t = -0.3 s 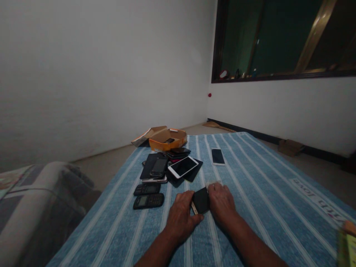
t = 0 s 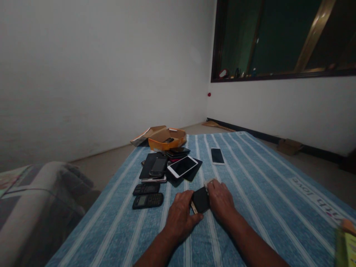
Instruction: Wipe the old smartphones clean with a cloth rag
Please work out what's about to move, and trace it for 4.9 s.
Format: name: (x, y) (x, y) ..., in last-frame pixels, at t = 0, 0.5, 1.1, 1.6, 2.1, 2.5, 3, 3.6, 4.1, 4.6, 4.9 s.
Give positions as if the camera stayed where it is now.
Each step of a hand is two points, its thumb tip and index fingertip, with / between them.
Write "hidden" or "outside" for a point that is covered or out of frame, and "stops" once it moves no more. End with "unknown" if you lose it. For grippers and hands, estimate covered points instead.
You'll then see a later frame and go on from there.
small grey-white cloth rag: (210, 185) (208, 184) (210, 186) (213, 191) (208, 193) (210, 192) (210, 188) (210, 186) (204, 189) (204, 187) (214, 183)
right hand: (212, 190)/(208, 190) (211, 189)/(208, 189) (210, 194)/(209, 192) (215, 201)/(212, 199) (209, 205)/(206, 198) (209, 204)/(208, 197) (211, 199)/(208, 194) (211, 190)/(207, 188) (205, 198)/(201, 193) (205, 195)/(201, 191) (216, 189)/(212, 186)

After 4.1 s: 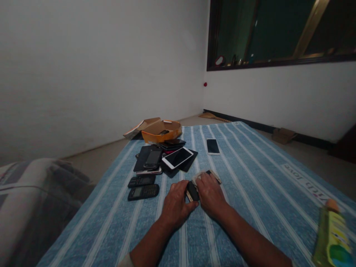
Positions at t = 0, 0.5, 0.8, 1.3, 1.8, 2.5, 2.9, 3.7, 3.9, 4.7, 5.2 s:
small grey-white cloth rag: (199, 179) (199, 177) (208, 173) (190, 187) (191, 185) (205, 182) (202, 185) hidden hidden (207, 179) (194, 190)
right hand: (200, 188)/(196, 183) (199, 184)/(195, 181) (210, 178)/(206, 176) (194, 194)/(187, 188) (195, 196)/(186, 187) (211, 198)/(202, 186) (212, 198)/(199, 188) (191, 205)/(181, 203) (189, 201)/(178, 199) (216, 187)/(204, 182) (205, 200)/(192, 193)

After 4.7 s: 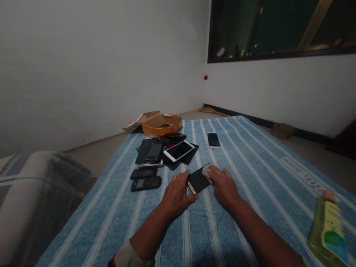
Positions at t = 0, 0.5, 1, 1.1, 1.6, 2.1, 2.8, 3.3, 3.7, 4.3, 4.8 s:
small grey-white cloth rag: (207, 171) (194, 182) (212, 169) (214, 169) (192, 178) (199, 167) (199, 166) (199, 165) (203, 163) (212, 160) (212, 164)
left hand: (194, 196)/(190, 172) (194, 195)/(190, 172) (195, 196)/(190, 172) (196, 195)/(190, 172) (194, 191)/(189, 167) (195, 189)/(192, 167) (195, 190)/(197, 168) (195, 189)/(195, 168) (194, 190)/(195, 169) (194, 190)/(196, 169) (193, 191)/(191, 170)
right hand: (216, 179)/(204, 174) (205, 191)/(192, 184) (220, 178)/(209, 171) (222, 177)/(211, 169) (198, 185)/(189, 179) (202, 178)/(194, 170) (207, 167)/(203, 169) (199, 173)/(194, 171) (206, 166)/(202, 168) (216, 165)/(211, 162) (214, 166)/(213, 167)

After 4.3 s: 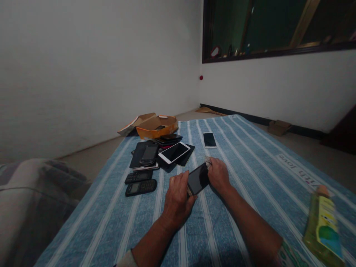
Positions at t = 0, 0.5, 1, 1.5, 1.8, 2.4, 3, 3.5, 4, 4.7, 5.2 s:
small grey-white cloth rag: (208, 161) (208, 165) (205, 168) (197, 173) (196, 176) (190, 180) stops
left hand: (190, 192)/(191, 171) (190, 194)/(187, 172) (191, 194)/(185, 172) (191, 193)/(184, 174) (191, 193)/(185, 175) (190, 193)/(190, 180) (189, 194)/(191, 186) (190, 194)/(191, 185) (192, 195)/(191, 185) (192, 196)/(193, 184) (191, 196)/(194, 185)
right hand: (212, 166)/(207, 163) (211, 167)/(209, 167) (206, 174)/(204, 173) (198, 180)/(194, 178) (196, 184)/(195, 184) (190, 188)/(189, 190) (193, 186)/(187, 189) (194, 186)/(186, 186) (195, 183)/(189, 177) (195, 185)/(189, 181) (194, 186)/(188, 185)

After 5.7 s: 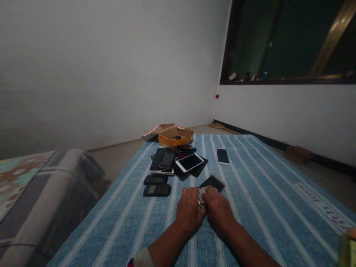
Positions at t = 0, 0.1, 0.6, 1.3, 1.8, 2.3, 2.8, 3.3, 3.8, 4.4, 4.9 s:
gold smartphone with black screen: (210, 188) (210, 188) (210, 188) (210, 189) (208, 192) (209, 191) (208, 192) (209, 194) (209, 196) (205, 199) (201, 200)
small grey-white cloth rag: (202, 195) (202, 196) (206, 196) (205, 196) (211, 190) (208, 192) (207, 189) (208, 189) (210, 192) (205, 196) (205, 198)
left hand: (202, 205)/(200, 194) (204, 206)/(201, 190) (205, 208)/(202, 191) (204, 207)/(201, 191) (207, 213)/(202, 192) (207, 211)/(203, 192) (207, 216)/(206, 194) (210, 226)/(215, 200) (200, 216)/(210, 193) (200, 212)/(209, 188) (197, 216)/(201, 186)
right hand: (206, 200)/(201, 201) (208, 202)/(201, 200) (216, 203)/(205, 196) (213, 201)/(205, 197) (221, 196)/(211, 191) (215, 200)/(207, 194) (218, 196)/(207, 187) (219, 196)/(208, 188) (218, 195)/(207, 192) (214, 198)/(204, 199) (215, 200)/(206, 201)

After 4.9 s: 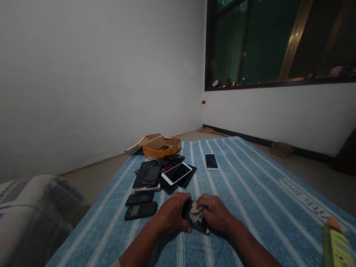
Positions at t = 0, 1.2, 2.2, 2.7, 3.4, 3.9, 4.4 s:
gold smartphone with black screen: (192, 215) (187, 208) (186, 206) (186, 206) stops
small grey-white cloth rag: (196, 212) (195, 209) (192, 209) (191, 211) (189, 211) (184, 213) hidden
left hand: (189, 235)/(192, 199) (185, 223)/(179, 198) (185, 217)/(180, 202) (183, 215)/(180, 201) (182, 214)/(181, 200) (180, 215)/(181, 200) (178, 228)/(183, 201)
right hand: (206, 213)/(197, 215) (201, 211)/(194, 214) (197, 212)/(192, 211) (198, 214)/(192, 214) (194, 214)/(189, 213) (190, 224)/(183, 216) (183, 219)/(177, 217)

